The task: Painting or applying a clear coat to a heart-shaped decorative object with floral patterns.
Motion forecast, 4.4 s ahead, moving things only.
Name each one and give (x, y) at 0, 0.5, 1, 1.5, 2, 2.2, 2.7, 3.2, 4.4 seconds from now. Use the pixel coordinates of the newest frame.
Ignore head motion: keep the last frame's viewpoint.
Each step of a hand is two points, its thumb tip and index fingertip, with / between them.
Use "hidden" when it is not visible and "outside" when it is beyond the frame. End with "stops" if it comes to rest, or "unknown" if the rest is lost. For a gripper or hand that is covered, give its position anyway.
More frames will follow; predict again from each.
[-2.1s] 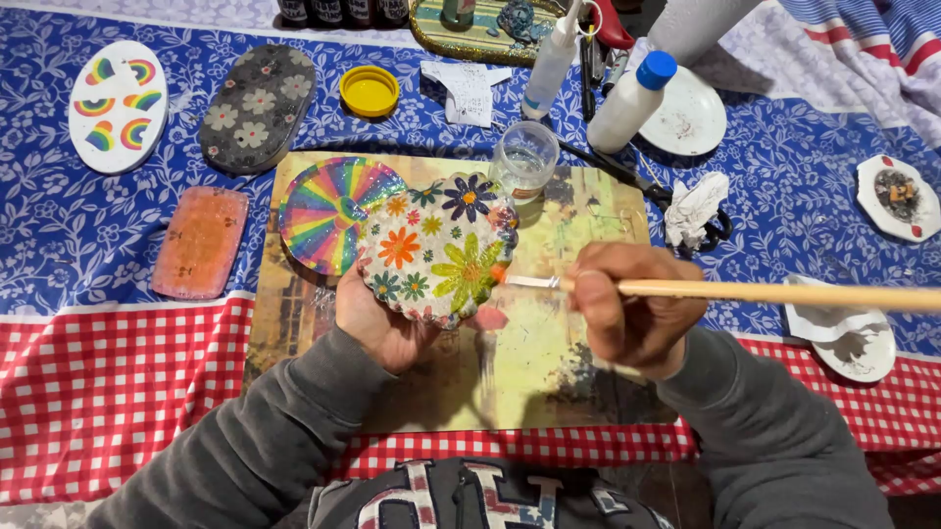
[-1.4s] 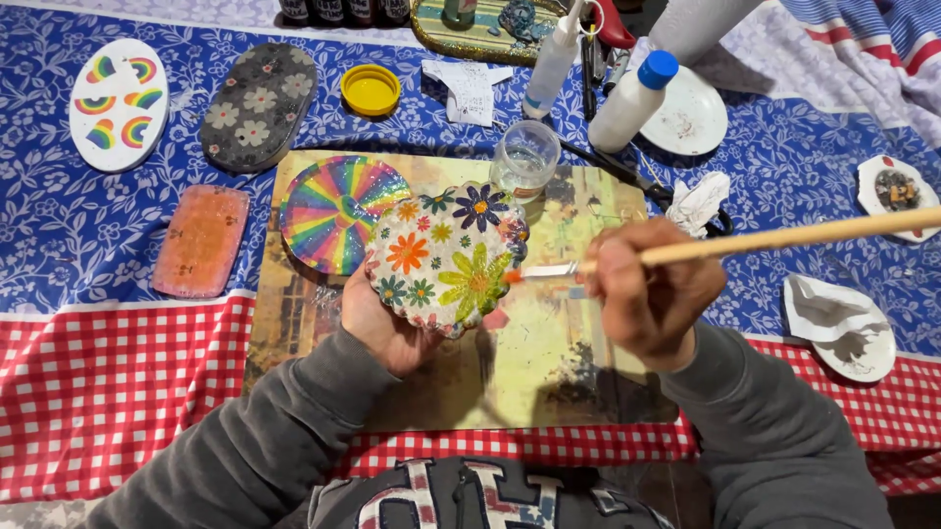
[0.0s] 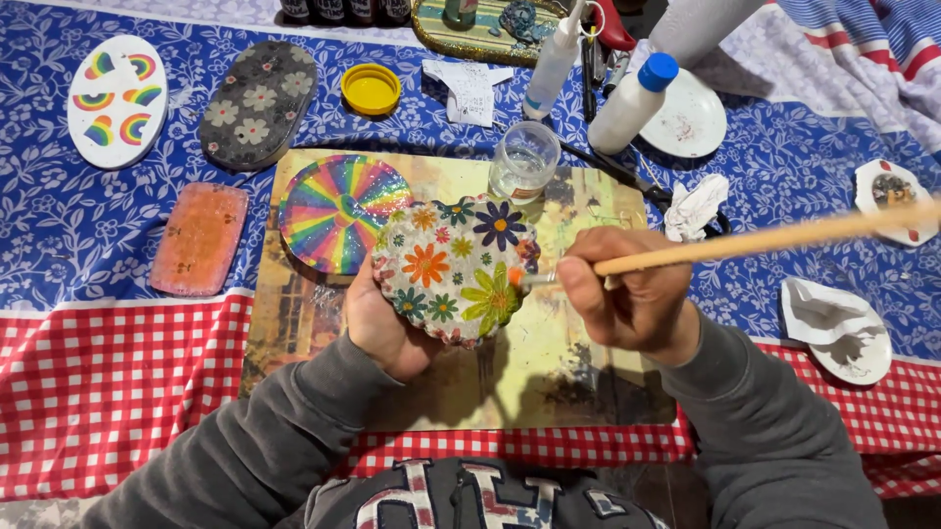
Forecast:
floral heart-shaped ornament: (454, 269) (470, 286) (476, 292) (478, 294) (471, 288) (465, 283) (462, 281) (460, 279) (454, 271)
long wooden paintbrush: (728, 245) (729, 251) (720, 235) (718, 249) (724, 209) (712, 189) (673, 222) (656, 235) (737, 194)
left hand: (384, 238)/(449, 222) (400, 249)/(460, 234) (407, 262)/(460, 251) (411, 278)/(445, 256) (400, 255)/(458, 242) (400, 245)/(466, 231) (398, 243)/(460, 233) (397, 242)/(458, 230) (387, 242)/(443, 222)
right hand: (567, 261)/(575, 273) (584, 237)/(581, 246) (587, 242)/(577, 242) (570, 248)/(562, 245) (594, 210)/(587, 217) (577, 248)/(567, 256) (545, 294)/(538, 304) (528, 304)/(527, 311) (621, 197)/(613, 209)

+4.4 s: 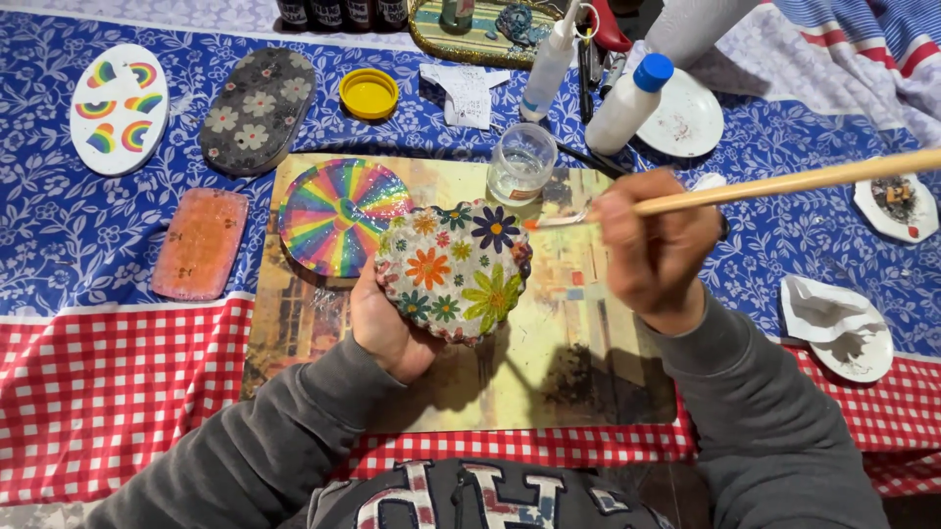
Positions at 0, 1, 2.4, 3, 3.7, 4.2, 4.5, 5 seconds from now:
floral heart-shaped ornament: (453, 272) (456, 263) (453, 260) (444, 244) (436, 237) stops
long wooden paintbrush: (732, 193) (663, 98) (643, 133) (680, 253) (707, 282) (699, 314) (686, 383) (687, 338)
left hand: (385, 244)/(441, 224) (395, 244)/(446, 222) (391, 242)/(442, 220) (377, 228)/(445, 210) (374, 225)/(426, 200) stops
right hand: (617, 197)/(609, 209) (601, 110)/(593, 122) (619, 125)/(610, 134) (540, 264)/(546, 274) (563, 289)/(560, 291) (551, 303)/(553, 309) (540, 325)/(538, 326) (541, 326)/(538, 323)

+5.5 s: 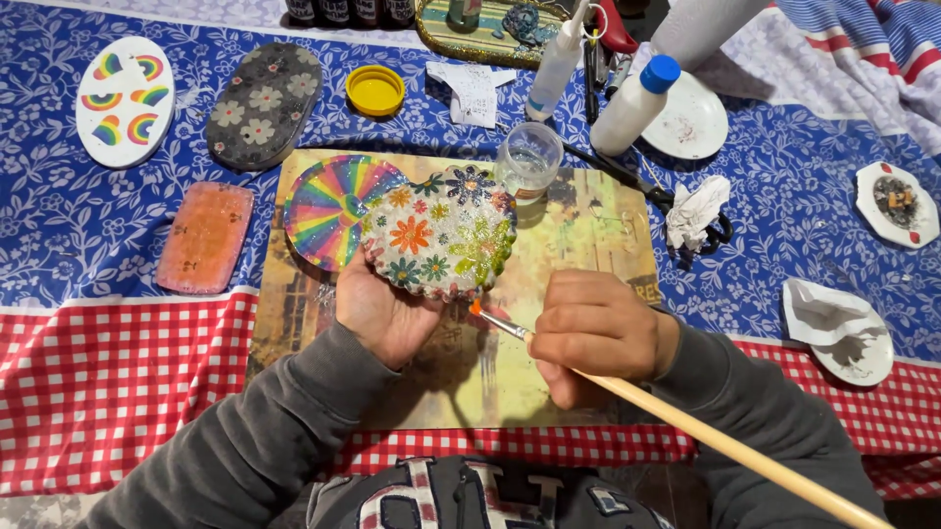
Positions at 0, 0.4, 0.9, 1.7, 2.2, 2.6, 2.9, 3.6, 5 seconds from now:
floral heart-shaped ornament: (437, 232) (439, 232) (443, 236) (453, 243) (462, 255) (470, 263) (472, 265) (464, 258) (456, 250)
long wooden paintbrush: (684, 422) (685, 394) (721, 372) (721, 319) (718, 323) (702, 258) (699, 238) (690, 273) (732, 247)
left hand: (380, 225)/(431, 200) (385, 226)/(434, 198) (385, 229)/(440, 206) (393, 227)/(457, 209) (399, 234)/(453, 217) (410, 236)/(469, 223) (410, 238)/(469, 225) (407, 234)/(462, 219) (390, 227)/(451, 209)
right hand: (537, 360)/(536, 346) (562, 306)/(569, 315) (591, 280)/(591, 285) (575, 273)/(581, 276) (567, 307)/(575, 308) (571, 228)/(574, 217) (566, 219)/(565, 208) (557, 256)/(550, 249) (601, 205)/(599, 202)

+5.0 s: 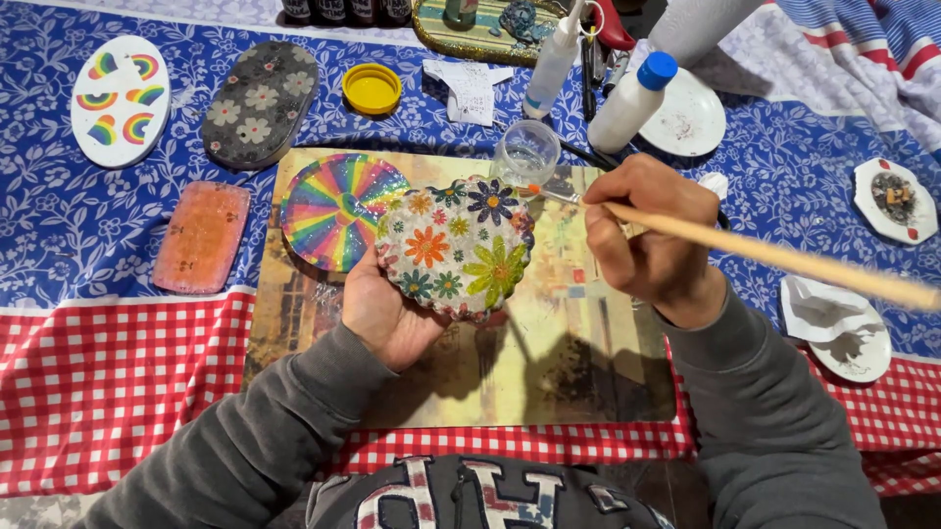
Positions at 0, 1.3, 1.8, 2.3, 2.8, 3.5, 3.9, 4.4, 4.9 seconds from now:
long wooden paintbrush: (731, 244) (722, 217) (630, 122) (671, 112) (628, 137) (640, 135) (694, 217) stops
left hand: (388, 225)/(449, 207) (407, 235)/(462, 220) stops
right hand: (600, 203)/(598, 200) (577, 228)/(571, 236) (561, 141)/(566, 139) (606, 116)/(606, 118) (607, 117)/(603, 140) (623, 129)/(618, 151) (571, 267)/(570, 263) (559, 259)/(559, 264) (557, 240)/(557, 243)

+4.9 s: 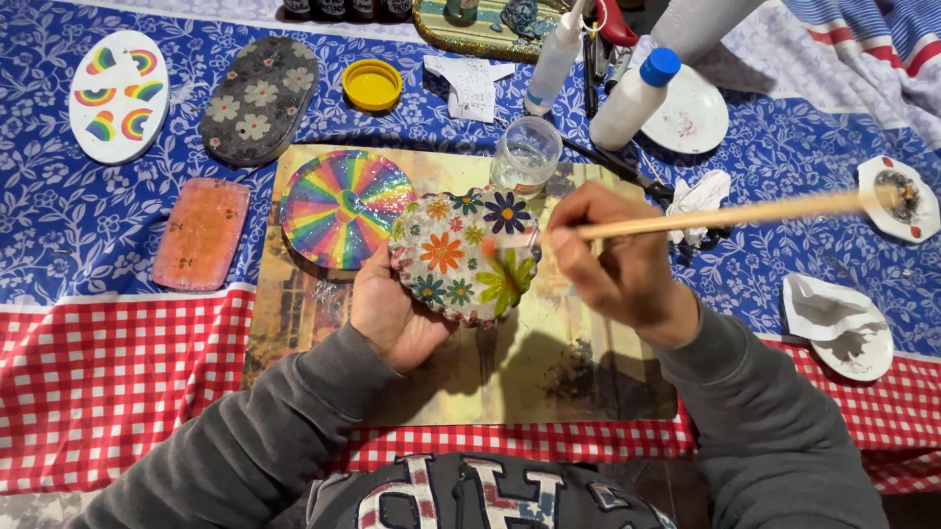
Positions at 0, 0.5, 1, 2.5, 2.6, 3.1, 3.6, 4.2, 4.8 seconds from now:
floral heart-shaped ornament: (463, 256) (459, 250) (456, 247) (457, 266) (454, 263) (445, 245) (441, 239) (439, 233) (451, 237)
long wooden paintbrush: (697, 220) (731, 209) (740, 198) (744, 214) (745, 235) (695, 412) (722, 309) (717, 320) (712, 277)
left hand: (405, 230)/(459, 214) (397, 224)/(456, 207) (393, 223)/(458, 207) (397, 230)/(455, 218) (395, 230)/(453, 217) (388, 227)/(442, 209) (386, 225)/(443, 205) (377, 225)/(434, 200) (393, 227)/(457, 209)
right hand: (560, 238)/(559, 242) (594, 193)/(594, 198) (626, 192)/(626, 194) (655, 214)/(650, 210) (653, 232)/(649, 223) (581, 327)/(583, 326) (601, 271)/(598, 272) (585, 288)/(586, 290) (575, 289)/(574, 293)

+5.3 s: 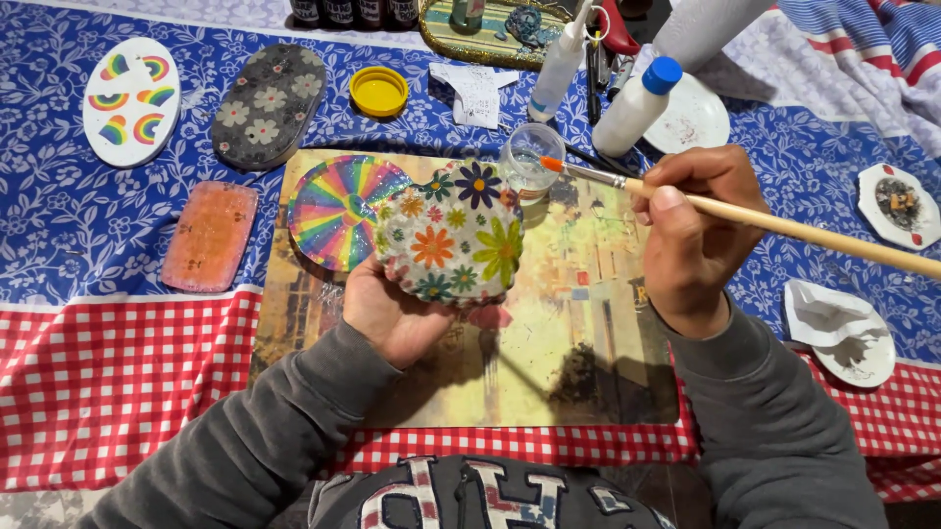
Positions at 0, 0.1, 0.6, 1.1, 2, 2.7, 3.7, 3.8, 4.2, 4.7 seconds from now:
floral heart-shaped ornament: (450, 235) (458, 234) (485, 275) (492, 290) (495, 282) (486, 265) (484, 260) (488, 260) (494, 265) (500, 274)
long wooden paintbrush: (740, 215) (743, 208) (639, 128) (636, 112) (624, 109) (639, 121) (679, 149) (698, 224) (702, 290) (706, 269)
left hand: (399, 238)/(458, 218) (406, 241)/(447, 229) (436, 274)/(464, 273) (446, 284)/(489, 276) (451, 290)/(487, 283) (438, 280)/(473, 274) (447, 270)/(485, 259) (454, 275)/(486, 263) (465, 288)/(485, 256) (477, 299)/(487, 239)
right hand: (669, 192)/(668, 185) (671, 186)/(668, 182) (563, 138)/(569, 144) (567, 123)/(568, 138) (560, 136)/(562, 144) (615, 109)/(608, 129) (632, 158)/(618, 167) (609, 230)/(597, 228) (576, 285)/(565, 281) (583, 272)/(569, 276)

